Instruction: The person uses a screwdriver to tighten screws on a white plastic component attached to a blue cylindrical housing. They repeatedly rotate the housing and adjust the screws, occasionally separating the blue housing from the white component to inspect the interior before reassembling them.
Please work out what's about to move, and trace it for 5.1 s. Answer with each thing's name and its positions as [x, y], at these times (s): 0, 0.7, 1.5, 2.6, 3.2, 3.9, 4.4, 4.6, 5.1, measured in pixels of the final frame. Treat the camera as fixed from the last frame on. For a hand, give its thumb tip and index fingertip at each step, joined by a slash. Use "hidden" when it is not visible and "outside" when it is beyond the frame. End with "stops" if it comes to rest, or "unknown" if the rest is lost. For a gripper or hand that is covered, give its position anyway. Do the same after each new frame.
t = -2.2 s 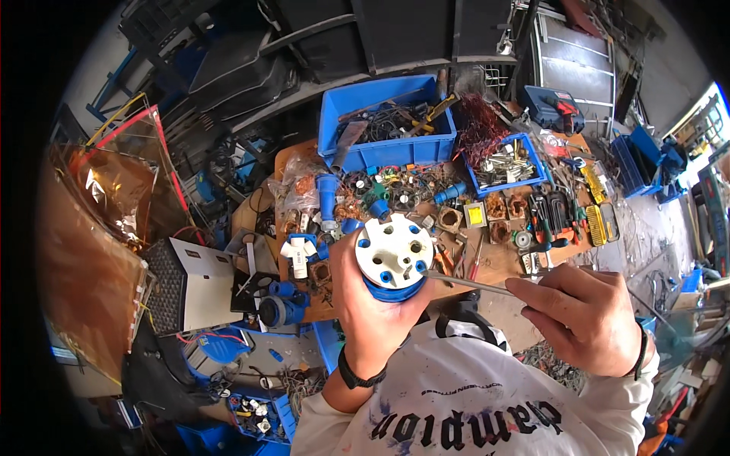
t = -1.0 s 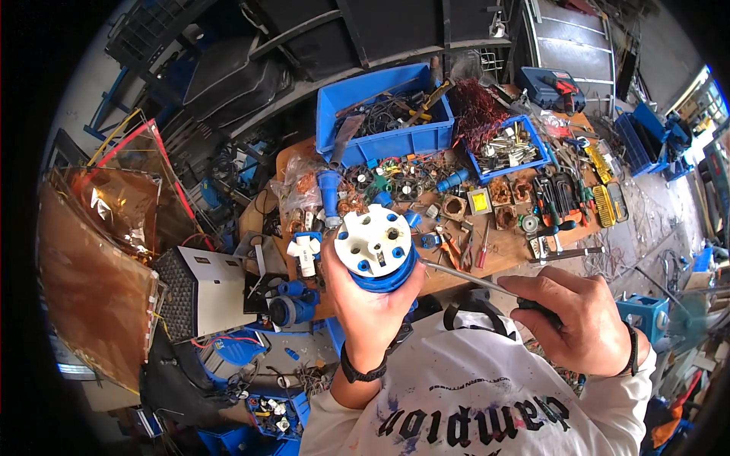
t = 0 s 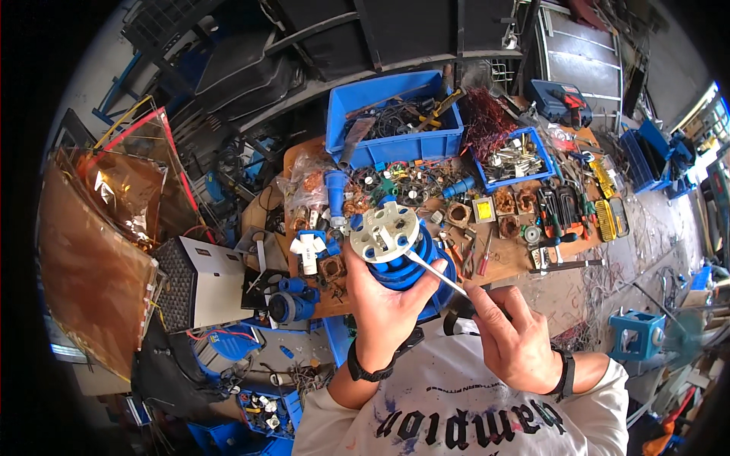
blue cylindrical socket housing with white end plate: [398, 255] [411, 266] [417, 270] [413, 268] [415, 262] [433, 270] [436, 275] [434, 272] [427, 267]
screwdriver with green and black handle: [463, 293] [491, 292] [497, 302] [488, 295] [482, 295] [506, 283] [531, 273] [529, 272] [515, 263]
left hand: [435, 264]/[384, 223] [448, 281]/[408, 231] [456, 287]/[415, 234] [447, 284]/[406, 240] [450, 277]/[412, 234] [461, 278]/[427, 231] [463, 288]/[431, 232] [464, 289]/[432, 232] [455, 277]/[421, 229]
right hand: [484, 322]/[469, 284] [506, 319]/[490, 281] [519, 327]/[498, 293] [516, 325]/[490, 286] [488, 317]/[473, 286] [522, 309]/[502, 272] [553, 299]/[531, 265] [550, 296]/[526, 263] [528, 289]/[505, 253]

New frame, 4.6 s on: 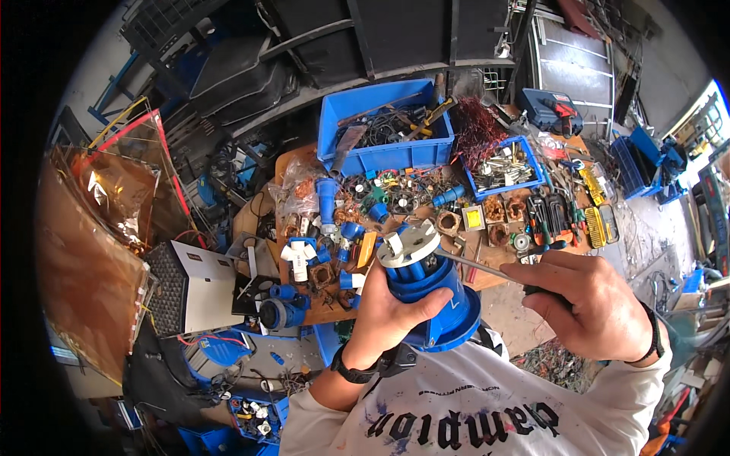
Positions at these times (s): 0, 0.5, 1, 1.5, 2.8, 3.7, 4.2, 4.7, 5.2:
blue cylindrical socket housing with white end plate: [423, 280] [416, 276] [408, 269] [411, 273] [411, 283] [405, 271] [405, 267] stops
screwdriver with green and black handle: [516, 280] [503, 272] [505, 281] [507, 302] [487, 304] [470, 286] [467, 283] [461, 281] [459, 280]
left hand: [452, 297]/[421, 241] [444, 285]/[411, 238] [446, 282]/[396, 240] [454, 291]/[394, 241] [440, 311]/[411, 252] [431, 288]/[403, 246] [430, 282]/[401, 243] [429, 278]/[399, 241] [430, 274]/[399, 239]
right hand: [537, 304]/[513, 272] [515, 298]/[493, 263] [520, 312]/[502, 269] [521, 327]/[504, 288] [495, 322]/[487, 295] [476, 301]/[467, 278] [473, 298]/[466, 276] [466, 294]/[461, 275] [463, 295]/[458, 277]

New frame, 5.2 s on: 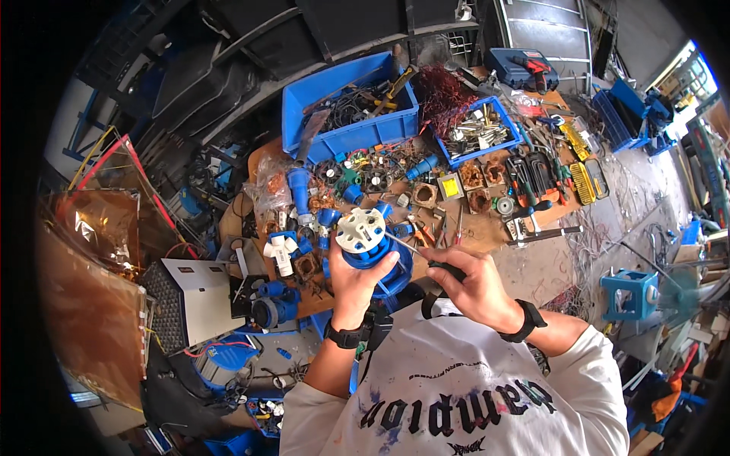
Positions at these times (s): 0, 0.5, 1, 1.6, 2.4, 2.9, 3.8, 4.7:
blue cylindrical socket housing with white end plate: [368, 246] [375, 253] [374, 272] [374, 285] [357, 284] [389, 246] [426, 261] [426, 280]
screwdriver with green and black handle: [427, 259] [444, 250] [470, 269] [466, 281] [471, 279] [454, 248] [479, 260] [494, 287]
left hand: [396, 255]/[362, 223] [400, 265]/[369, 228] [398, 304]/[379, 240] [396, 322]/[378, 246] [397, 307]/[346, 247] [437, 258]/[355, 216] [435, 308]/[374, 211] [403, 335]/[430, 219]
right hand: [432, 274]/[425, 255] [451, 265]/[443, 246] [486, 290]/[468, 264] [484, 299]/[462, 278] [488, 294]/[469, 274] [433, 305]/[445, 253] [474, 270]/[459, 240] [475, 274]/[441, 241]

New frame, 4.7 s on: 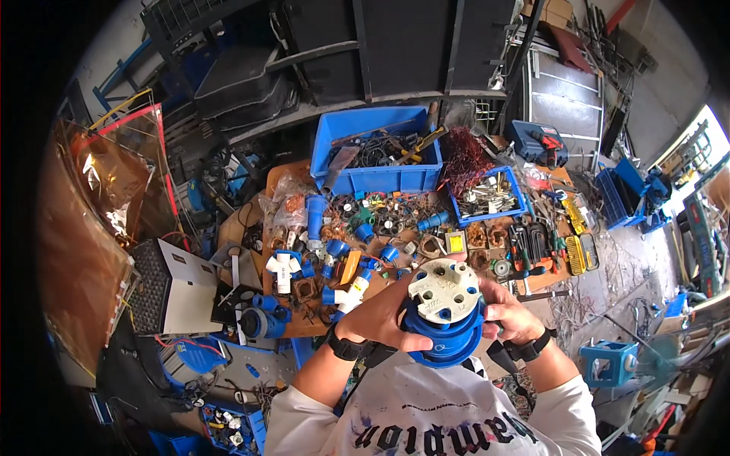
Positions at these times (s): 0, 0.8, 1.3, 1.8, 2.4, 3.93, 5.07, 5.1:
blue cylindrical socket housing with white end plate: [444, 310] [442, 326] [440, 318] [439, 309] [412, 268] [412, 266] [418, 278] [418, 278]
screwdriver with green and black handle: [497, 325] [468, 278] [469, 280] [454, 270] [501, 307] [480, 278] [479, 260] [479, 259]
left hand: [427, 349]/[456, 259] [430, 366]/[468, 292] [434, 356]/[459, 275] [443, 352]/[448, 272] [440, 288]/[404, 238] [431, 281]/[395, 243] [436, 292]/[430, 262] [438, 293]/[432, 263]
right hand: [486, 310]/[455, 283] [478, 296]/[450, 276] [476, 289]/[448, 272] [470, 281]/[445, 273] [508, 333]/[495, 291] [496, 294]/[477, 279] [493, 270]/[478, 262] [495, 269]/[479, 262]

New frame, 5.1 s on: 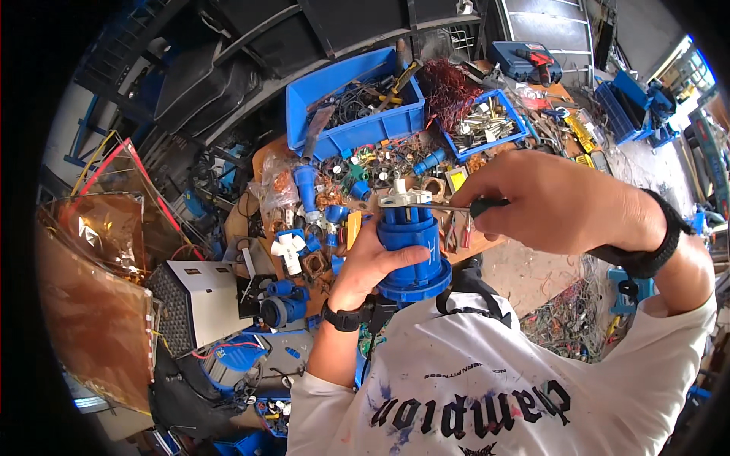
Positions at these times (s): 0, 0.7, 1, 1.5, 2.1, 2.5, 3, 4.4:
blue cylindrical socket housing with white end plate: [408, 239] [410, 243] [410, 243] [404, 229] [394, 229] [398, 226] [393, 218] [377, 212]
screwdriver with green and black handle: [470, 209] [477, 211] [475, 217] [457, 220] [500, 203] [486, 201] [473, 204] [428, 224]
left hand: [432, 254]/[423, 217] [444, 251]/[418, 211] [444, 248]/[417, 212] [430, 227]/[406, 204] [420, 233]/[400, 202] [428, 229]/[397, 195] [432, 220]/[374, 190] [411, 215]/[363, 187]
right hand: [491, 219]/[473, 210] [507, 227]/[481, 213] [504, 234]/[478, 214] [477, 245]/[454, 212] [527, 218]/[496, 190] [520, 215]/[486, 188] [499, 226]/[472, 194] [448, 257]/[430, 221]

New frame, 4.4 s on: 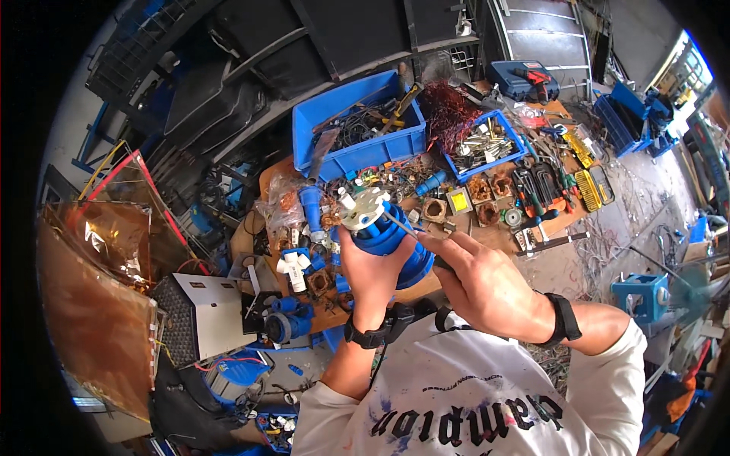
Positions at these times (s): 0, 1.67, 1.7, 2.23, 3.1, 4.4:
blue cylindrical socket housing with white end plate: [380, 231] [388, 251] [390, 251] [385, 250] [396, 253] [397, 256]
screwdriver with green and black handle: [427, 243] [438, 244] [442, 244] [434, 254] [463, 253] [462, 264]
left hand: [412, 234]/[367, 209] [419, 265]/[378, 221] [418, 264]/[377, 220] [409, 255]/[376, 222] [430, 269]/[383, 225] [428, 270]/[385, 231]
right hand: [446, 273]/[429, 240] [470, 269]/[447, 242] [467, 270]/[445, 242] [448, 276]/[433, 245] [481, 277]/[460, 239] [462, 276]/[469, 266]

